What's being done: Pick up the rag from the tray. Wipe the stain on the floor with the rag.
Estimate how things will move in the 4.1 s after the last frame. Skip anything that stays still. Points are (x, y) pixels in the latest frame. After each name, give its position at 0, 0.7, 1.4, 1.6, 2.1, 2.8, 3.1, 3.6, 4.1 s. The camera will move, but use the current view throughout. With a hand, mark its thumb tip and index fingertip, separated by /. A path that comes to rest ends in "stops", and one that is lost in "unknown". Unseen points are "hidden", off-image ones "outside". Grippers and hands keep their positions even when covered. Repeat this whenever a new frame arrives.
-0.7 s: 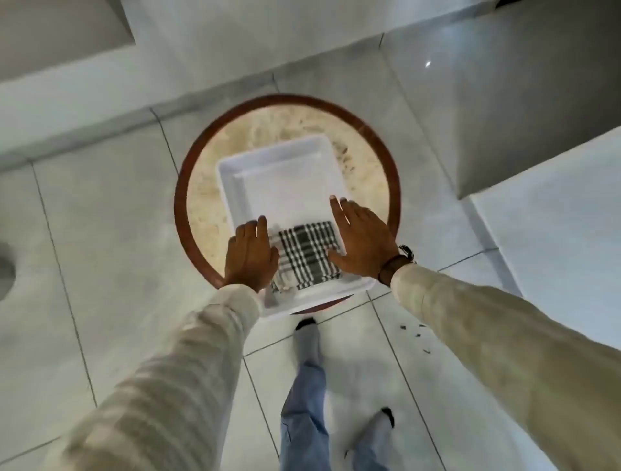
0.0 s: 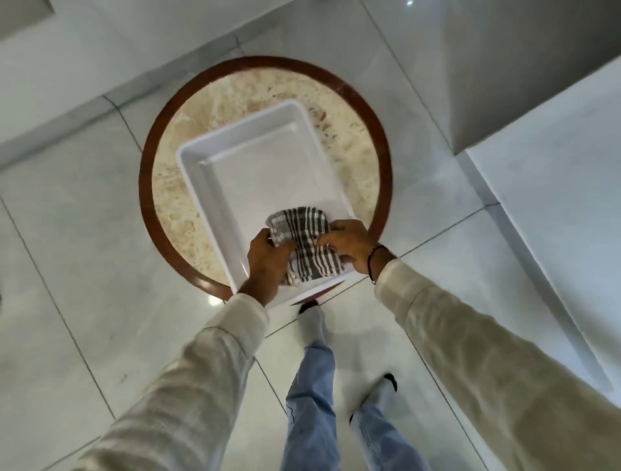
black and white checkered rag: (305, 244) (570, 359) (448, 328) (442, 332) (438, 332) (448, 318) (449, 315) (443, 311) (420, 319)
left hand: (293, 244)/(287, 235) (553, 362)/(564, 328) (406, 290)/(415, 279) (404, 285)/(412, 273) stops
right hand: (317, 247)/(318, 236) (566, 377)/(558, 350) (444, 334)/(446, 331) (435, 323)/(450, 321) (417, 324)/(435, 316) (428, 309)/(446, 301) (430, 305)/(447, 299) (423, 304)/(439, 295) (402, 316)/(415, 303)

